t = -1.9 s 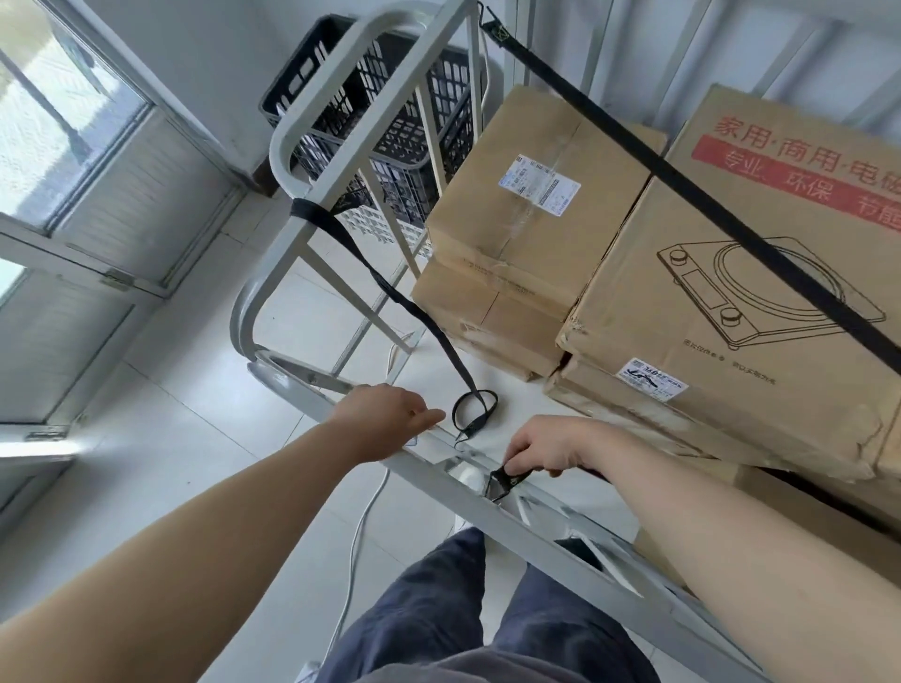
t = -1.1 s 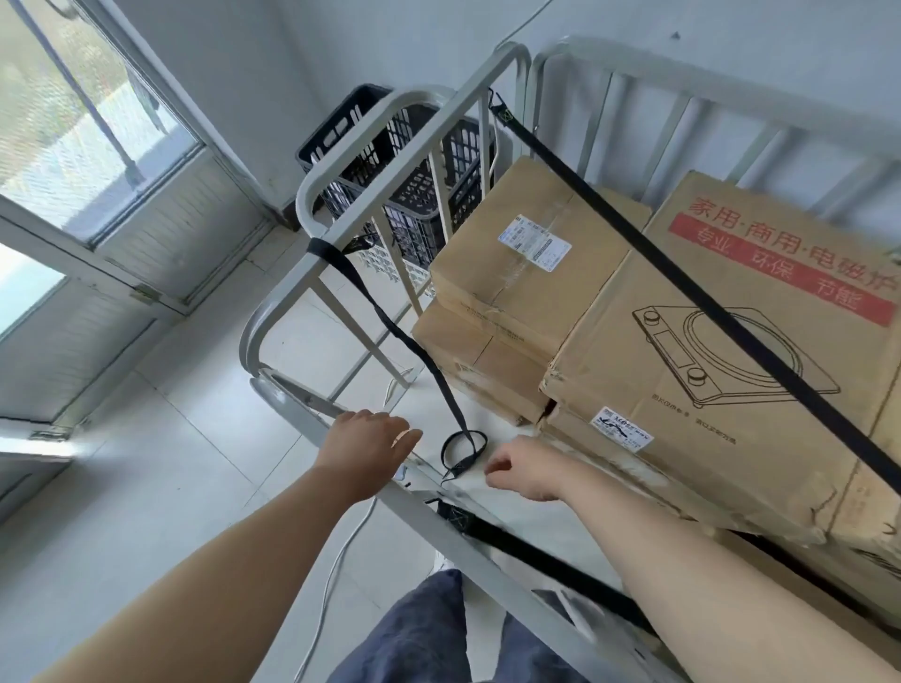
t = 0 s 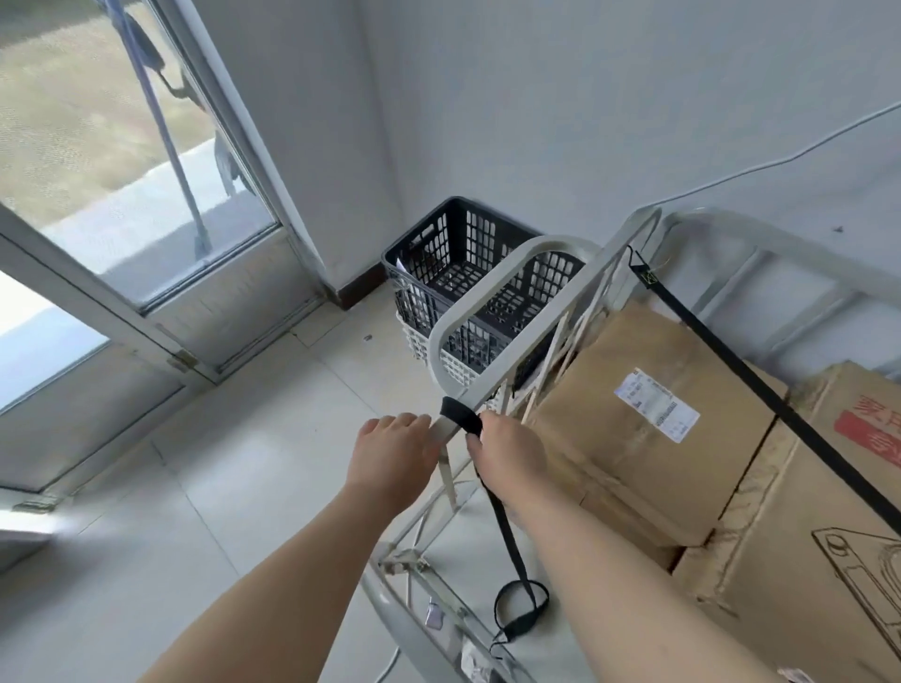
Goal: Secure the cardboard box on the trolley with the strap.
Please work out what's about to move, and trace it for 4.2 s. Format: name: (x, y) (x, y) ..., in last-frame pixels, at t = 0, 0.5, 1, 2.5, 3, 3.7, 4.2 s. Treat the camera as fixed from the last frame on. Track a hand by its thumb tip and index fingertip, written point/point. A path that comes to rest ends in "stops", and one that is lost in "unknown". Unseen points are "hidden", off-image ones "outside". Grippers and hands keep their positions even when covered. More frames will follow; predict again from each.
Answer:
black strap with metal hooks: (496, 504) (552, 522) (526, 478) (469, 452) (496, 452) (498, 446) (527, 490)
left hand: (437, 434)/(427, 436) (460, 424)/(459, 420) (418, 384)/(430, 387) (456, 382)/(458, 372) (458, 408)/(457, 393) (455, 412)/(453, 395) (524, 437)/(515, 431)
right hand: (470, 429)/(480, 432) (493, 444)/(500, 449) (481, 394)/(481, 399) (539, 380)/(532, 385) (522, 419)/(518, 423) (517, 400)/(490, 396) (576, 437)/(557, 386)

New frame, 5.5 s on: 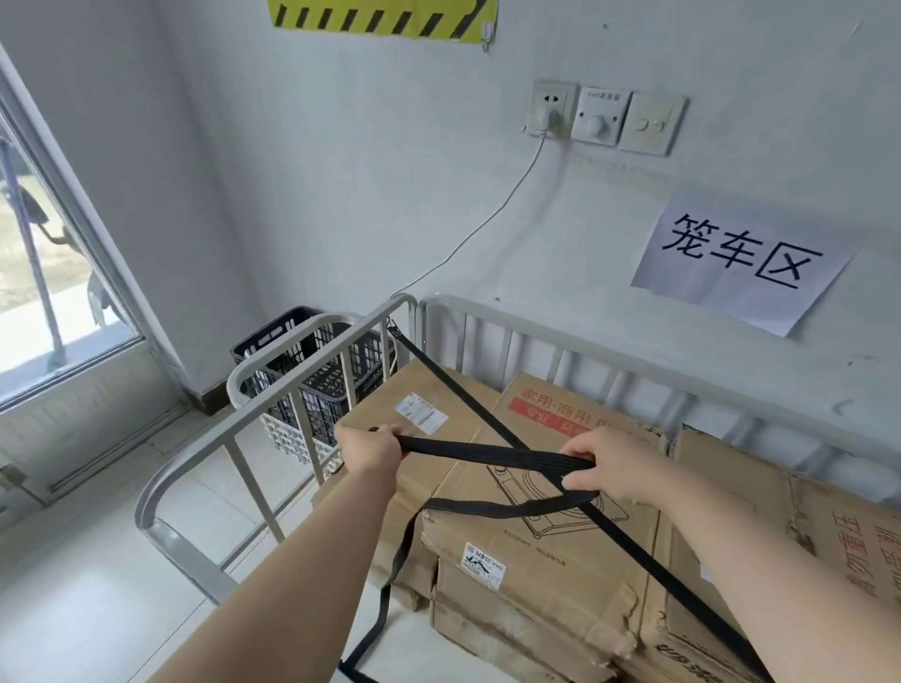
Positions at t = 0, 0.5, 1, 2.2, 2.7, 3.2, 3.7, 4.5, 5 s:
black strap with metal hooks: (521, 459) (463, 439) (424, 410) (608, 457) (750, 508) outside outside outside outside
left hand: (393, 432)/(367, 426) (340, 428)/(349, 429) (325, 394)/(336, 395) (515, 424)/(505, 452) (688, 489)/(645, 494) outside outside outside outside
right hand: (561, 484)/(553, 478) (493, 444)/(489, 441) (431, 408)/(430, 406) (651, 451)/(677, 478) (806, 522)/(819, 540) outside outside outside outside

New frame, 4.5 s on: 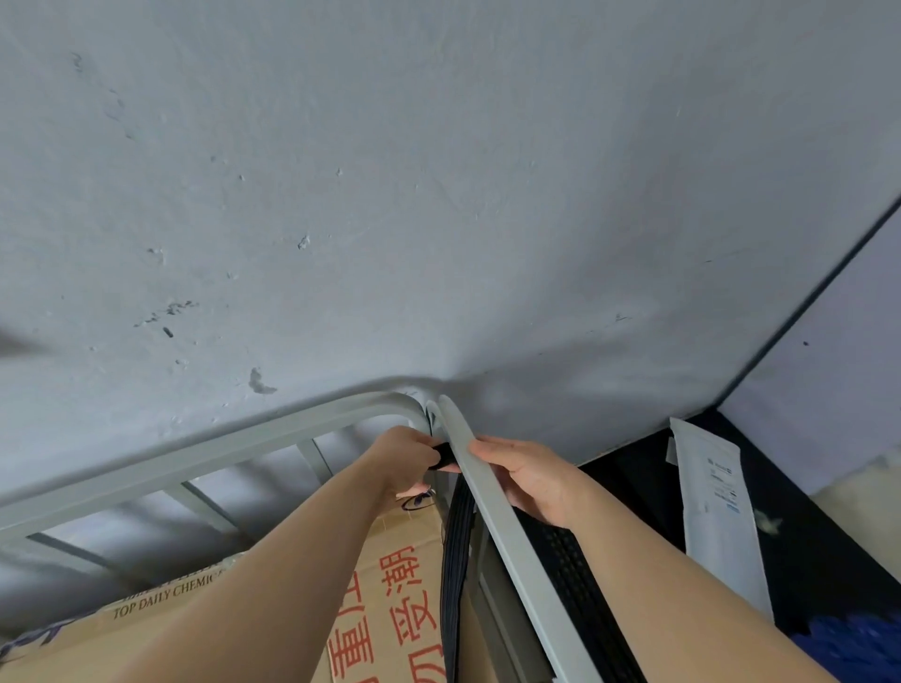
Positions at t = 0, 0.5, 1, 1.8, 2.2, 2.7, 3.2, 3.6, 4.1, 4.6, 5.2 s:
black strap with metal hooks: (445, 456) (455, 480) (438, 523) (419, 561) (436, 535) (432, 541) outside outside outside outside outside
left hand: (421, 465)/(442, 460) (438, 476)/(451, 473) (404, 557)/(402, 536) outside/(506, 641) (532, 663)/(528, 591) outside/(520, 670) outside unknown
right hand: (466, 446)/(451, 451) (480, 460)/(480, 466) (530, 527)/(540, 529) (571, 642)/(590, 669) (576, 605)/(570, 616) (575, 602)/(573, 623) outside/(509, 682) outside outside (469, 616)/(448, 585) (435, 565)/(412, 546)

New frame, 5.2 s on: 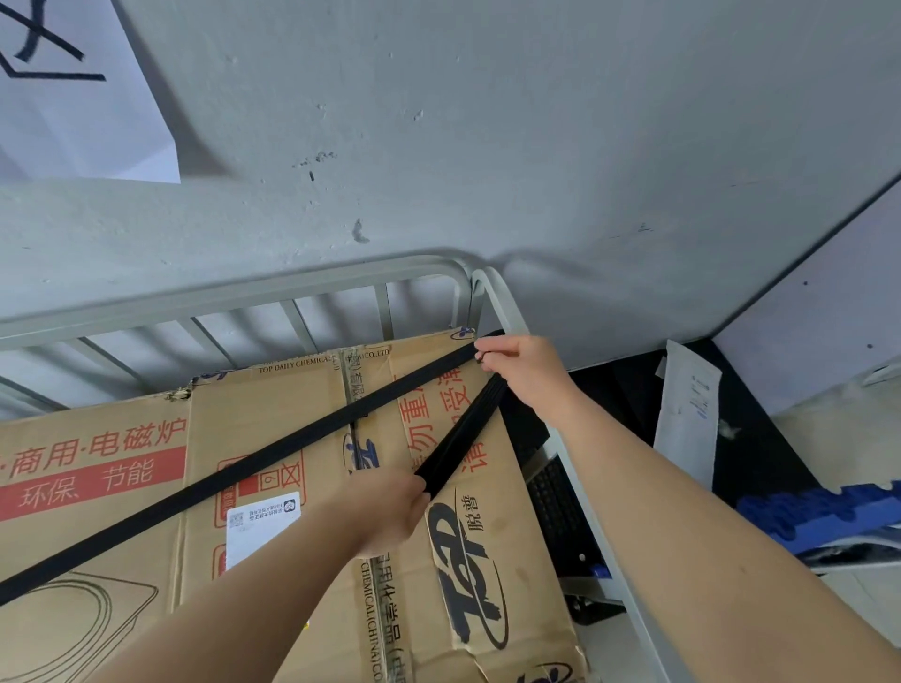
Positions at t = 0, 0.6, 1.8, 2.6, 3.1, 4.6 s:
black strap with metal hooks: (462, 434) (465, 481) outside outside outside (43, 402)
left hand: (433, 487)/(415, 508) (425, 571)/(392, 604) outside outside outside outside
right hand: (487, 357)/(472, 346) (512, 417)/(486, 404) outside outside outside outside

